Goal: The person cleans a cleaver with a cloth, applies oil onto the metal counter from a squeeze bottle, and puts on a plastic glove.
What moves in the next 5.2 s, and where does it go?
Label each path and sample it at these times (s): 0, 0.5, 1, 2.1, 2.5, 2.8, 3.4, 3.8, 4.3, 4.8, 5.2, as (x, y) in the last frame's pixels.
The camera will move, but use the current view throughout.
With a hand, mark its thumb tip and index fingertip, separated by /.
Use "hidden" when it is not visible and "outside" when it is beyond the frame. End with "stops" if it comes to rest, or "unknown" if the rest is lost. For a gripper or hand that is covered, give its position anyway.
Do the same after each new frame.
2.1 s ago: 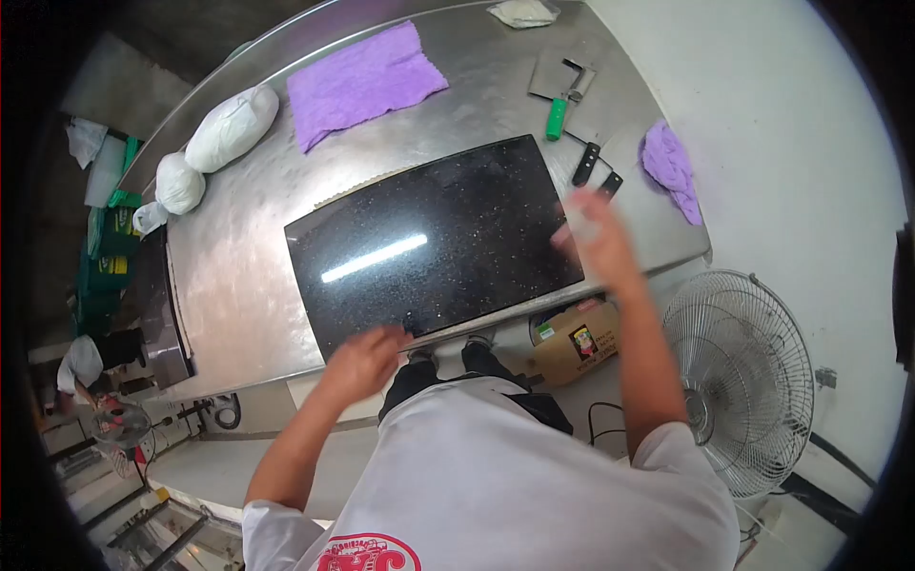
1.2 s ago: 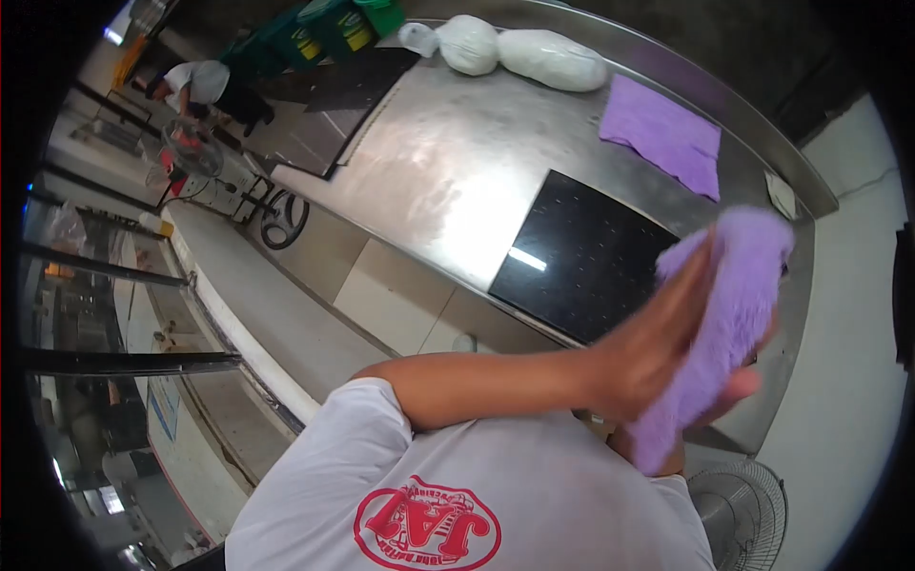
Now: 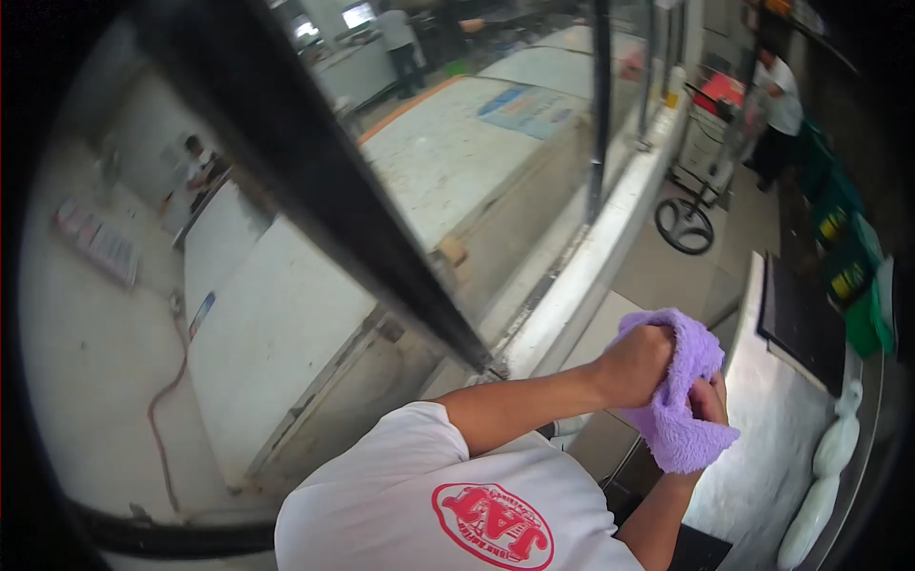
crumpled purple cloth: (683, 385) (655, 391) (672, 410) (786, 489) (784, 569) (771, 541) outside outside outside hidden outside
left hand: (686, 387)/(702, 353) (668, 393)/(679, 365) (668, 444)/(701, 401) (807, 472)/(803, 461) (767, 569)/(796, 569) (808, 525)/(809, 528) outside outside outside unknown
right hand: (668, 393)/(682, 373) (649, 441)/(674, 407) (728, 467)/(749, 390) (706, 495)/(743, 472) (773, 530)/(793, 526) (760, 511)/(778, 511) outside outside outside outside outside

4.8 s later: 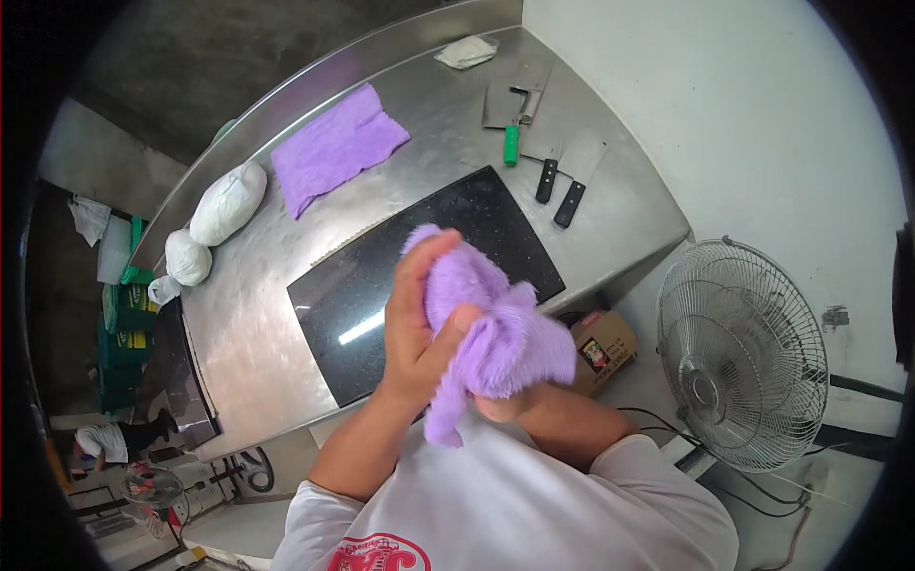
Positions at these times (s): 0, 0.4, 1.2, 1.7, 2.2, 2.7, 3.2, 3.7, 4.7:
crumpled purple cloth: (486, 325) (546, 312) (532, 182) (525, 135) (525, 229) (413, 367) (417, 385) (443, 276) (556, 181)
green-handled cleaver: (503, 114) (503, 114) (503, 114) (491, 87) (376, 205) (323, 264) (331, 313) (380, 401) (427, 257)
left hand: (481, 313)/(437, 234) (471, 292)/(479, 277) (517, 303)/(510, 297) (469, 307)/(467, 300) (450, 181)/(444, 194) (346, 311)/(356, 293) (335, 386)/(357, 378) (391, 451)/(398, 415) (422, 358)/(388, 285)
right hand: (449, 383)/(435, 336) (518, 322)/(520, 286) (506, 171)/(512, 170) (501, 119)/(508, 119) (479, 214)/(481, 190) (371, 378)/(375, 357) (370, 407)/(369, 387) (381, 265)/(391, 240) (576, 163)/(551, 151)

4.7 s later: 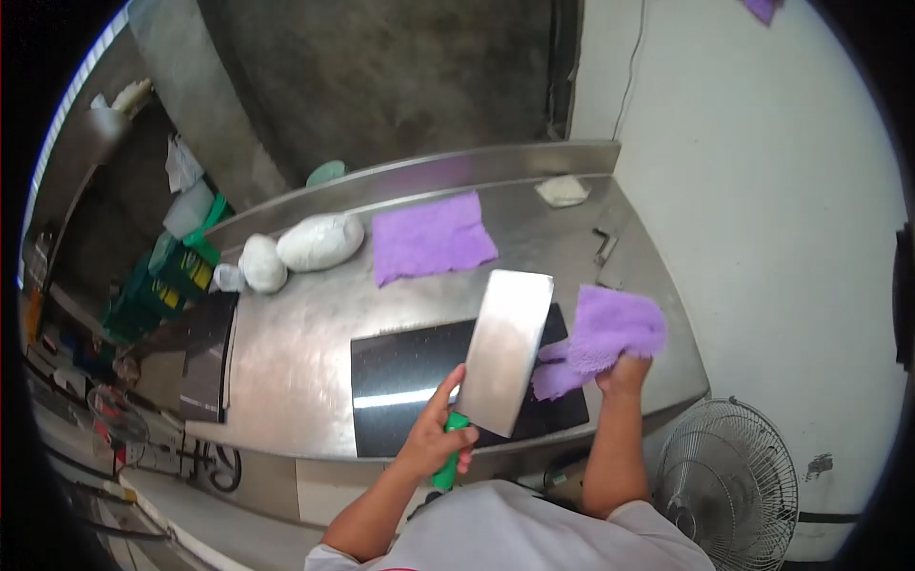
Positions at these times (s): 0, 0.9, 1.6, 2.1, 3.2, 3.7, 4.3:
crumpled purple cloth: (608, 333) (638, 326) (645, 349) (673, 347) stops
green-handled cleaver: (500, 364) (506, 389) (498, 414) (446, 375) (575, 362) (592, 367) (535, 355)
left hand: (474, 435)/(464, 375) (492, 461)/(508, 439) (499, 457)/(504, 452) (459, 420)/(478, 401) (389, 410)/(389, 388) (399, 407)/(400, 384) (405, 477)/(403, 477)
right hand: (627, 324)/(612, 312) (666, 305)/(650, 294) (647, 335)/(632, 328) (458, 450)/(458, 427) (585, 408)/(595, 401) (597, 413)/(608, 406) (554, 400)/(569, 384)

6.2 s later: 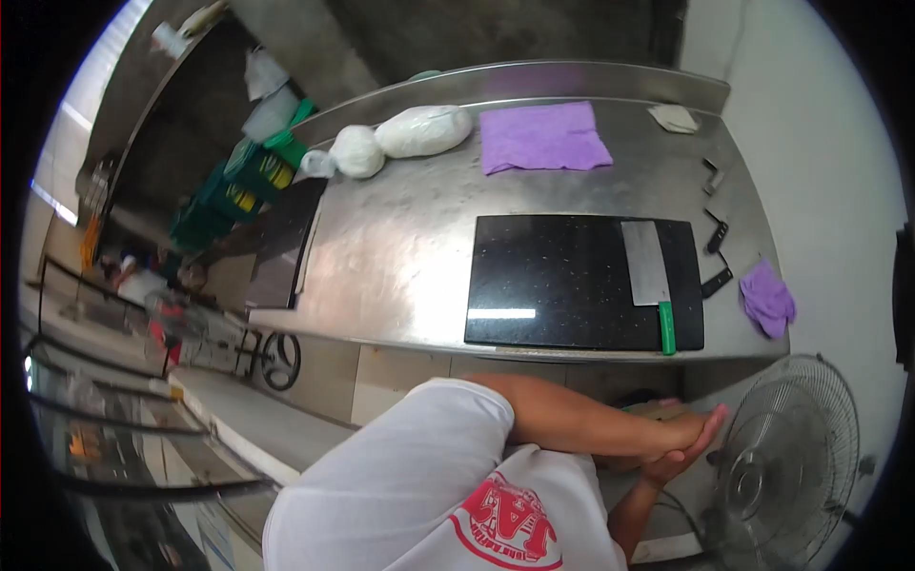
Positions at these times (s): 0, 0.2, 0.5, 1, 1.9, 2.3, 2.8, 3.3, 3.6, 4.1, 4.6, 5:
squeeze bottle of oil: (166, 388) (166, 388) (166, 388) (166, 388) (166, 388) (166, 388) (166, 388) (166, 388) (166, 388) (165, 390) (166, 356) (185, 313)
left hand: (693, 412)/(716, 404) (694, 462)/(690, 467) (669, 460)/(693, 446) (611, 294)/(636, 298) (238, 371)/(243, 351) (207, 359)/(206, 358) (183, 345)/(183, 348) (168, 377)/(167, 382) (166, 385)/(167, 387) (170, 391)/(171, 392) (171, 364)/(162, 364) (189, 320)/(182, 309)
right hand: (662, 435)/(706, 400) (698, 438)/(715, 389) (717, 422)/(700, 360) (587, 387)/(595, 322) (233, 347)/(230, 353) (205, 365)/(214, 369) (189, 348)/(192, 349) (182, 358)/(181, 356) (178, 368)/(178, 365) (165, 394)/(158, 381) (164, 363)/(161, 350) (176, 324)/(180, 302)

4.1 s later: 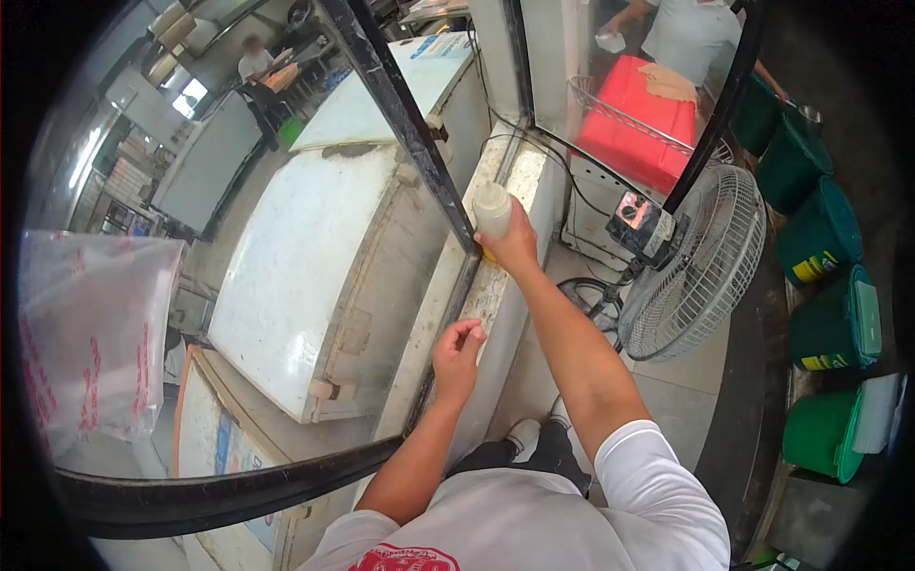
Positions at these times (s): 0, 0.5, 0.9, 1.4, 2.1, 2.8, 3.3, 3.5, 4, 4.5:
squeeze bottle of oil: (493, 218) (582, 333) (646, 546) outside outside outside hidden hidden hidden hidden
left hand: (478, 328)/(478, 321) (556, 372)/(556, 324) (620, 564)/(660, 543) outside outside outside unknown
right hand: (479, 235)/(511, 195) (558, 356)/(602, 320) (618, 564)/(667, 561) outside outside outside outside outside outside outside

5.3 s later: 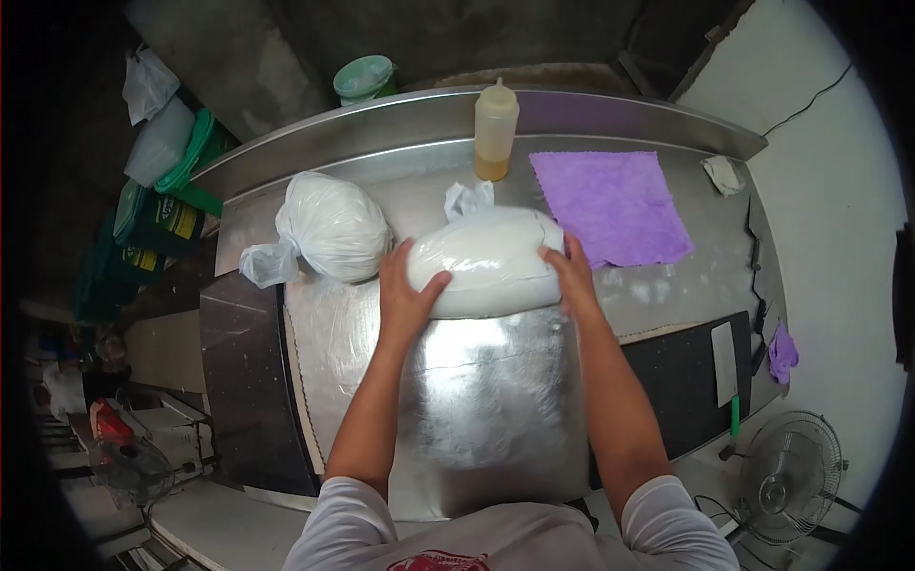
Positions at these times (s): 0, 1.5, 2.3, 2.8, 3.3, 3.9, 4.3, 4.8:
clear plastic glove: hidden hidden hidden hidden hidden hidden outside (460, 566)
right hand: (541, 243)/(549, 229) outside outside outside outside outside outside outside

